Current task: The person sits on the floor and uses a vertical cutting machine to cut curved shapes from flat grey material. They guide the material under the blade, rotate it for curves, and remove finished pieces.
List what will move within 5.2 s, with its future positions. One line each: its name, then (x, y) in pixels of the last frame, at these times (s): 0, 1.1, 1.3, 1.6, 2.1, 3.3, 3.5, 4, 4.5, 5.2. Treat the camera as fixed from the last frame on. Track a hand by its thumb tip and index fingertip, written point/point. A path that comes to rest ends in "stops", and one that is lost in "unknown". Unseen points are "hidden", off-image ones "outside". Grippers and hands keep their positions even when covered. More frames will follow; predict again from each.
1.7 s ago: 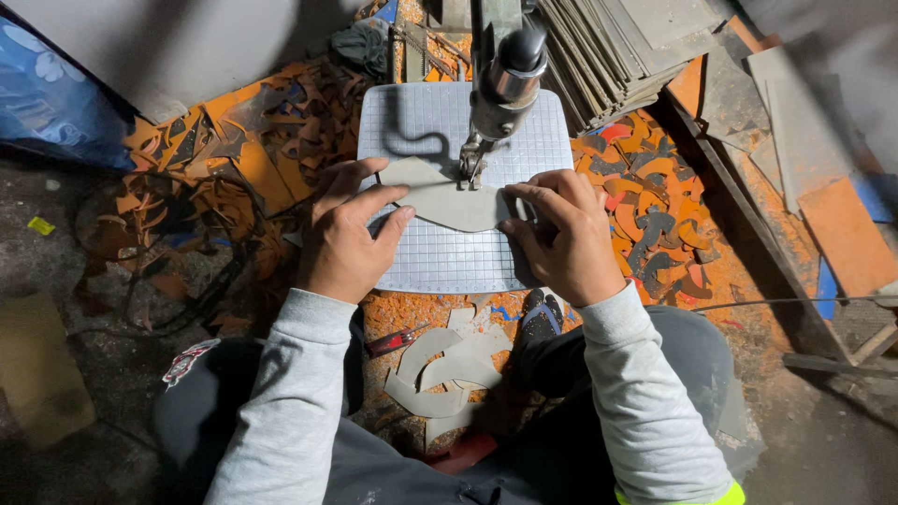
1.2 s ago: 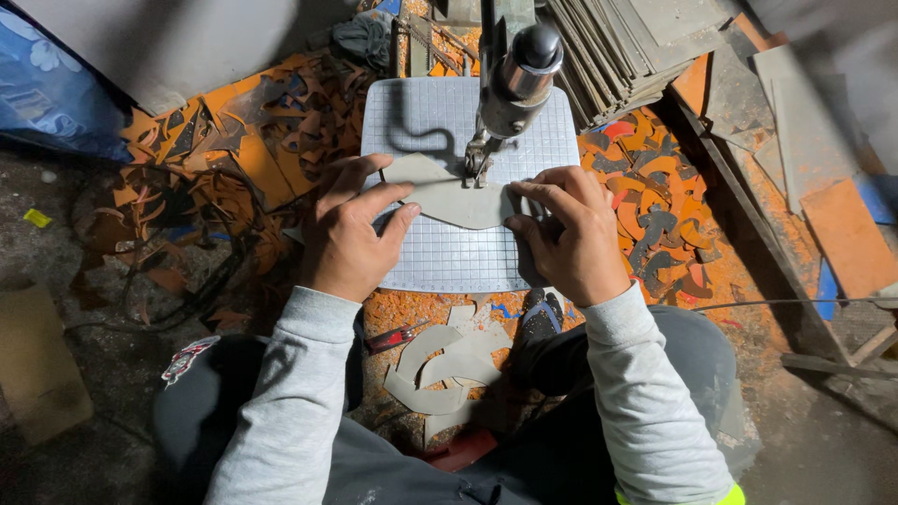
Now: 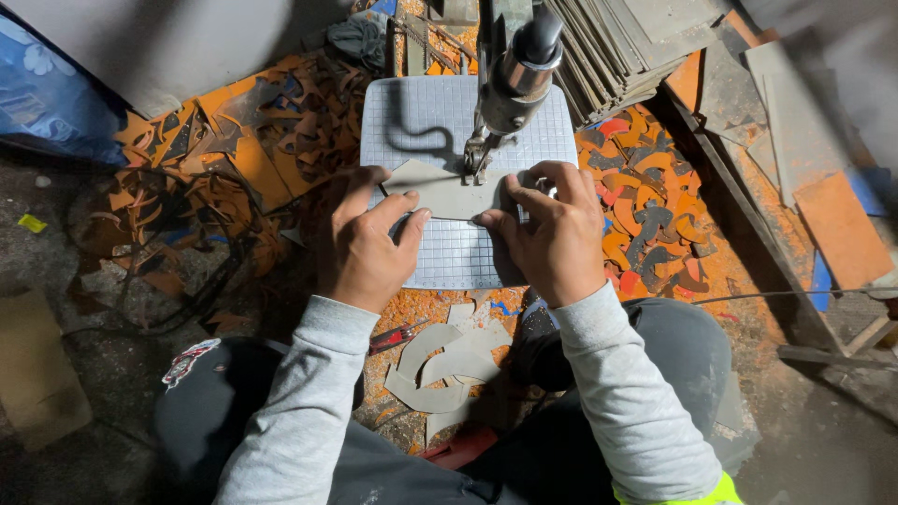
grey curved sheet piece: (449, 194) (456, 195) (461, 195) (462, 195) (462, 191) (470, 189) (469, 185) (464, 181) (470, 174) (468, 158)
left hand: (427, 214)/(413, 196) (448, 228)/(431, 212) (441, 232)/(434, 211) (441, 234)/(438, 215) (447, 234)/(440, 217) (450, 245)/(455, 234) (454, 246)/(458, 233) (422, 206)/(440, 185) (444, 169)/(449, 153) (447, 169)/(441, 150)
right hand: (482, 219)/(509, 179) (503, 200)/(508, 159) (505, 196)/(507, 154) (501, 194)/(503, 150) (500, 191)/(506, 164) (491, 210)/(497, 155) (489, 215)/(498, 165) (454, 241)/(488, 188) (469, 239)/(494, 186) (487, 232)/(491, 201)

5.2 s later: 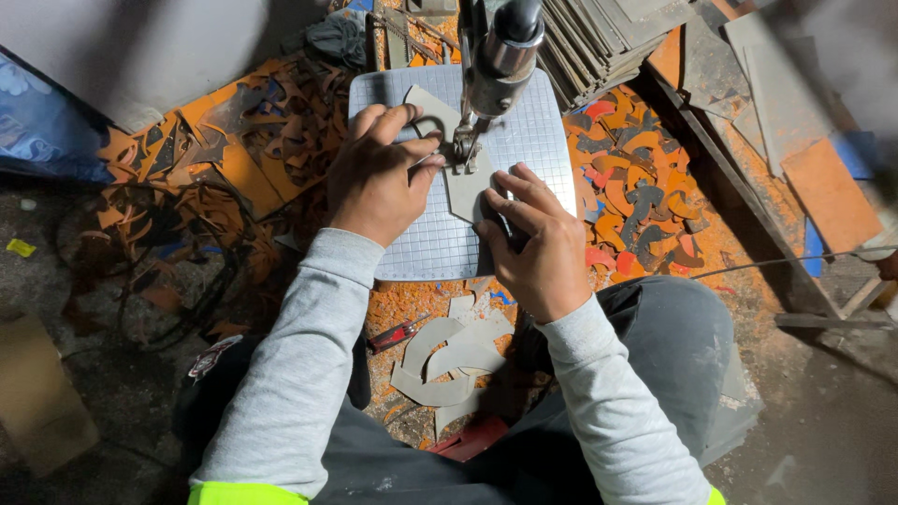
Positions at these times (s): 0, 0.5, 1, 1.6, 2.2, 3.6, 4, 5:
grey curved sheet piece: (460, 151) (451, 147) (443, 136) (437, 133) (436, 124) (417, 110) (415, 107) (415, 101)
left hand: (440, 165)/(432, 146) (436, 160)/(430, 144) (436, 157)/(422, 142) (436, 156)/(415, 139) (432, 155)/(408, 143) (429, 142)/(402, 140) (428, 137)/(400, 137) (421, 130)/(399, 122)
right hand: (484, 225)/(486, 194) (485, 220)/(485, 190) (488, 211)/(486, 182) (494, 198)/(492, 170) (495, 192)/(496, 160) (494, 170)/(494, 143) (497, 165)/(495, 138) (495, 151)/(494, 125)

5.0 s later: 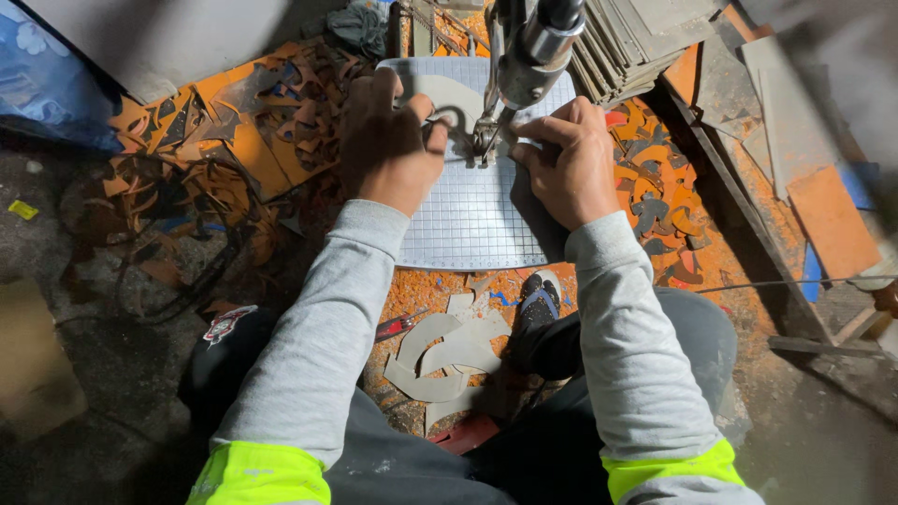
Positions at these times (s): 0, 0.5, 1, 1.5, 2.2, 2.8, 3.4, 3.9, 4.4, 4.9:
grey curved sheet piece: (460, 98) (556, 92) (633, 200) (692, 305) (692, 305) hidden hidden hidden hidden hidden
grey arch-shaped sheet piece with tan end: (424, 330) (424, 330) (424, 330) (424, 330) (405, 357) (548, 279) (525, 228) (528, 221) (541, 234) (533, 224)
left hand: (444, 130)/(423, 120) (439, 142)/(445, 121) (362, 280)/(341, 271) (426, 319)/(404, 321) (417, 321)/(405, 327) (490, 377)/(492, 288) (455, 287)/(469, 274) (445, 260)/(448, 241) (464, 259)/(468, 234) (462, 228)/(463, 221)
right hand: (516, 157)/(518, 130) (569, 126)/(580, 120) (634, 226)/(637, 219) (475, 313)/(480, 307) (416, 350)/(408, 345) (604, 265)/(595, 253) (615, 226)/(615, 218) (592, 242)/(603, 216) (573, 279)/(596, 224) (556, 266)/(582, 224)

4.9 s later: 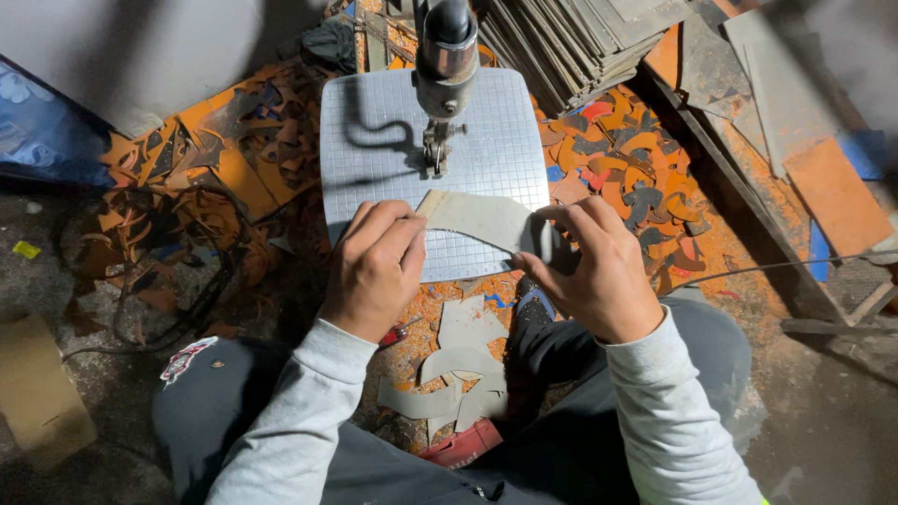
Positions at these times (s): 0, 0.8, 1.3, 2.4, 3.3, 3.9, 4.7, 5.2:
grey arch-shaped sheet piece with tan end: (491, 220) (489, 195) (487, 192) (486, 188) (482, 185) (483, 180) (486, 177) (485, 190)
left hand: (421, 231)/(421, 224) (422, 214)/(420, 206) (422, 212)/(421, 203) (422, 210)/(420, 199) (417, 198)/(417, 192) (417, 194)/(416, 187) (417, 188)/(416, 180) (411, 178)/(408, 172)
right hand: (522, 261)/(544, 216) (520, 232)/(538, 187) (521, 227)/(538, 182) (521, 221)/(537, 178) (513, 220)/(533, 180) (512, 213)/(531, 176) (513, 212)/(533, 176) (502, 252)/(519, 201)

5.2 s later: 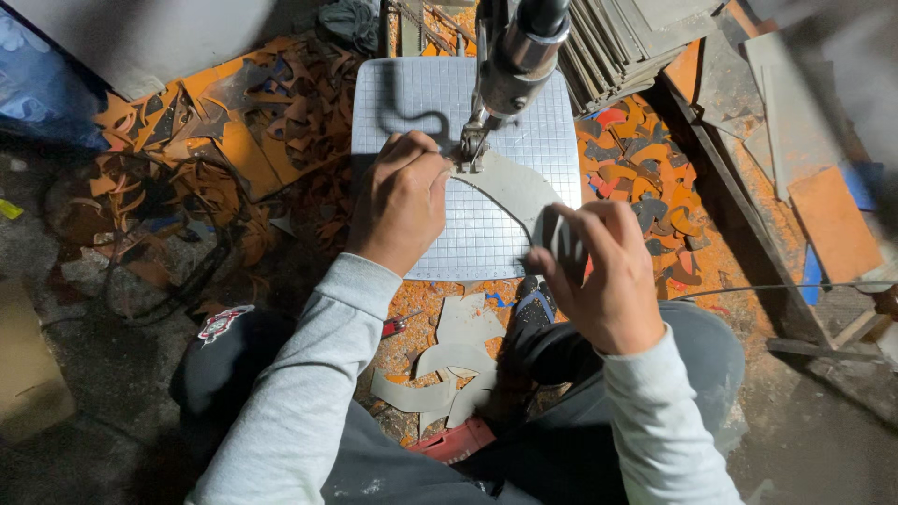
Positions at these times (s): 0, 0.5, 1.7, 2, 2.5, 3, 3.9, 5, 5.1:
grey arch-shaped sheet piece with tan end: (522, 192) (534, 209) (513, 220) (505, 220) (499, 219) (496, 216) (494, 209) (497, 199) (498, 198)
left hand: (447, 172)/(445, 166) (448, 168)/(446, 164) (443, 148)/(443, 148) (438, 141)/(444, 144) (436, 139)/(440, 140) (432, 137)/(439, 136) (427, 138)/(436, 133) (432, 127)/(439, 118) (434, 127)/(438, 115)
right hand: (535, 257)/(560, 207) (569, 307)/(559, 256) (509, 319)/(513, 276) (494, 320)/(501, 276) (481, 317)/(492, 275) (476, 312)/(487, 269) (475, 305)/(483, 262) (478, 293)/(488, 252) (477, 292)/(488, 250)

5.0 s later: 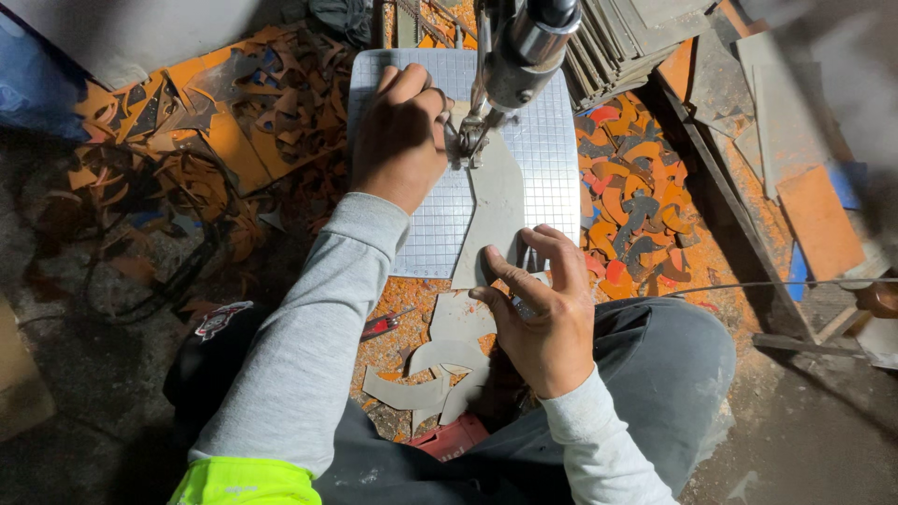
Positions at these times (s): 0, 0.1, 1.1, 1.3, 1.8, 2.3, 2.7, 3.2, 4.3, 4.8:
grey arch-shaped sheet piece with tan end: (498, 198) (498, 196) (497, 188) (497, 186) (494, 182) (495, 179) (521, 162) (519, 198) (514, 167) (511, 162)
thin grey offcut strip: hidden hidden hidden hidden hidden hidden (378, 47) (360, 70) stops
left hand: (431, 123)/(439, 114) (433, 123)/(438, 111) (432, 113)/(434, 109) (431, 114)/(434, 109) (429, 109)/(431, 103) (428, 100)/(429, 98) (376, 60)/(372, 58) (459, 262)/(461, 241) (456, 203)/(462, 191) (454, 199)/(460, 187)
right hand: (478, 293)/(489, 251) (477, 292)/(490, 249) (477, 280)/(490, 238) (476, 277)/(488, 237) (478, 268)/(485, 232) (480, 264)/(486, 228) (492, 239)/(508, 207) (533, 273)/(522, 242) (509, 211)/(533, 164) (507, 208)/(530, 152)

